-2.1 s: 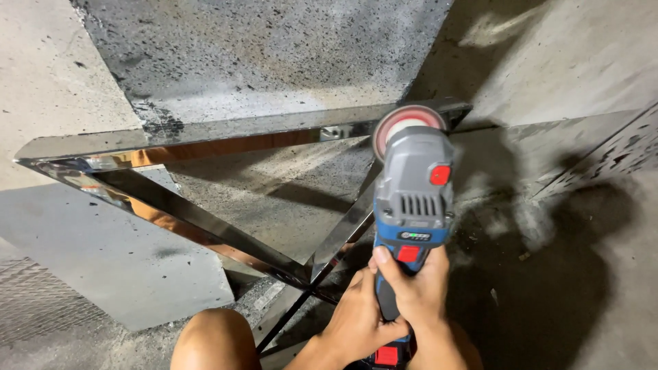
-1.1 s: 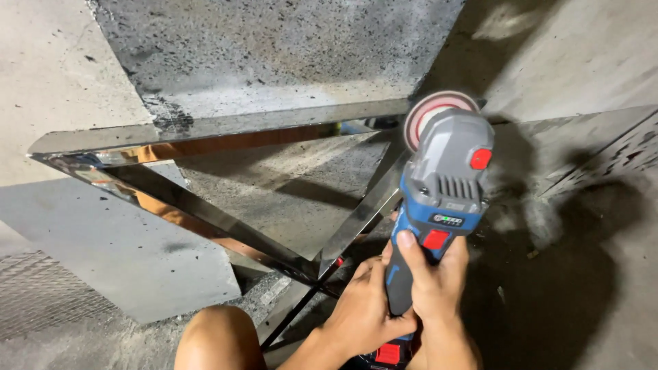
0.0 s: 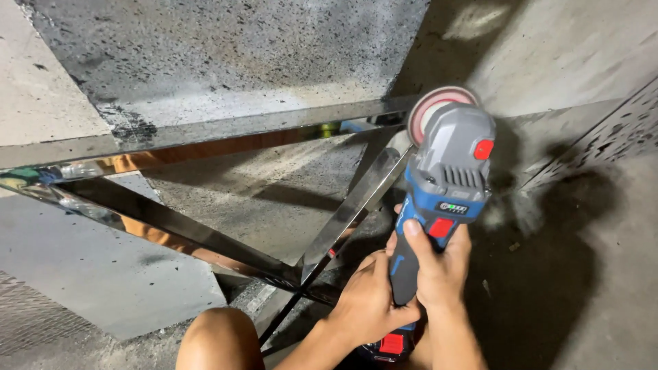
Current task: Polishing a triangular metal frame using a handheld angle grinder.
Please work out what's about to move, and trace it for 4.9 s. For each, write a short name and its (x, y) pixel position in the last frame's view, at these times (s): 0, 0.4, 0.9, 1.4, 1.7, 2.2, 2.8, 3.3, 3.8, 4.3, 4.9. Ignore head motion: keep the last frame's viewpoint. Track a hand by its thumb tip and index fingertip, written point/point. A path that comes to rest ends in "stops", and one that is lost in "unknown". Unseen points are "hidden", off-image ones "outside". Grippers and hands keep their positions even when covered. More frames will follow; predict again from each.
blue and gray cordless angle grinder: (441, 213) (419, 228) (414, 231) (416, 227) (438, 218) (443, 217) (447, 211) (446, 209) (446, 211) (447, 210) (453, 208)
left hand: (415, 303)/(391, 241) (409, 309)/(386, 250) (409, 311)/(385, 255) (413, 307)/(391, 256) (418, 304)/(395, 247) (420, 305)/(397, 250) (423, 302)/(397, 236) (421, 300)/(395, 234) (422, 301)/(397, 236) (422, 300)/(399, 235) (425, 299)/(404, 246)
right hand: (407, 223)/(405, 211) (389, 237)/(395, 225) (386, 241)/(397, 227) (390, 237)/(403, 228) (406, 228)/(408, 215) (411, 227)/(412, 214) (416, 220)/(418, 208) (416, 218)/(418, 207) (416, 219)/(418, 208) (419, 217)/(420, 208) (425, 214)/(426, 206)

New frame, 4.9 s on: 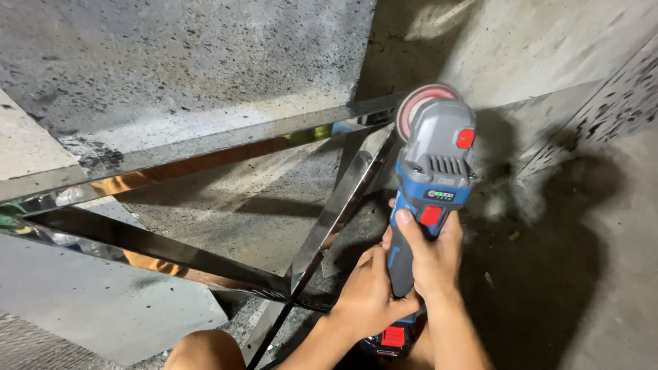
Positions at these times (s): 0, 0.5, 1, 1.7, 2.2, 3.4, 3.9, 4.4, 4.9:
blue and gray cordless angle grinder: (429, 203) (431, 203) (432, 202) (437, 202) (443, 201) (434, 202) (432, 202) (440, 201) (440, 205)
left hand: (412, 296)/(389, 245) (416, 297)/(386, 237) (416, 296)/(390, 249) (421, 296)/(393, 249) (425, 295)/(396, 245) (426, 296)/(394, 235) (427, 295)/(394, 239) (427, 297)/(397, 236) (430, 304)/(402, 256)
right hand: (397, 212)/(401, 204) (401, 212)/(403, 202) (404, 210)/(409, 200) (409, 211)/(417, 202) (417, 208)/(422, 200) (410, 211)/(414, 201) (407, 212)/(411, 202) (414, 209)/(413, 202) (416, 216)/(416, 207)

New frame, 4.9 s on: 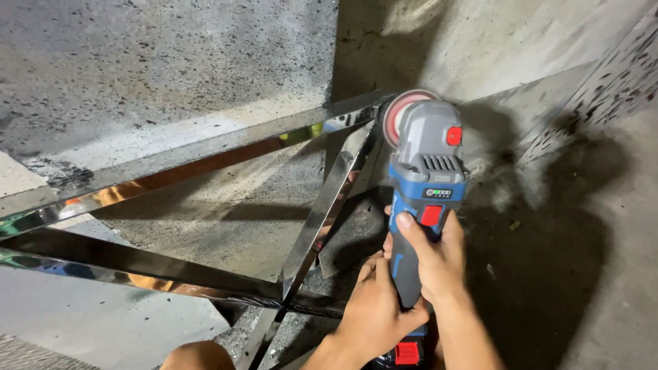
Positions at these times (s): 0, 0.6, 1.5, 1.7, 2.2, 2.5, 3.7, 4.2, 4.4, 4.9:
blue and gray cordless angle grinder: (426, 205) (423, 206) (421, 205) (427, 198) (431, 193) (412, 203) (424, 199) (414, 207) (426, 200) (430, 202)
left hand: (422, 305)/(392, 257) (423, 307)/(385, 250) (425, 307)/(391, 257) (425, 301)/(393, 246) (423, 293)/(388, 232) (419, 295)/(384, 241) (424, 297)/(382, 238) (420, 301)/(381, 248) (423, 300)/(384, 242) (424, 299)/(391, 255)
right hand: (399, 217)/(400, 208) (398, 220)/(396, 212) (397, 219)/(399, 209) (399, 211)/(401, 202) (403, 204)/(406, 197) (387, 217)/(388, 205) (400, 213)/(396, 201) (390, 222)/(386, 210) (401, 215)/(396, 206) (406, 213)/(404, 204)

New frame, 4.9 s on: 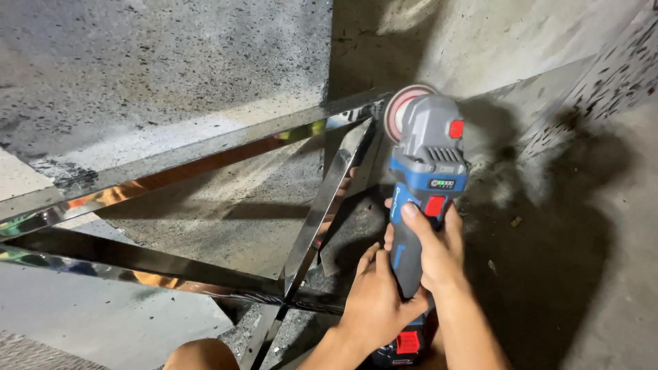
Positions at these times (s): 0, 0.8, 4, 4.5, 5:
blue and gray cordless angle grinder: (427, 196) (395, 204) (384, 235) (380, 231) (396, 217)
left hand: (423, 293)/(389, 249) (412, 293)/(367, 238) unknown
right hand: (402, 207)/(401, 198) (372, 221)/(375, 208) (355, 237)/(360, 228) (351, 239)/(353, 231) (372, 228)/(376, 217)

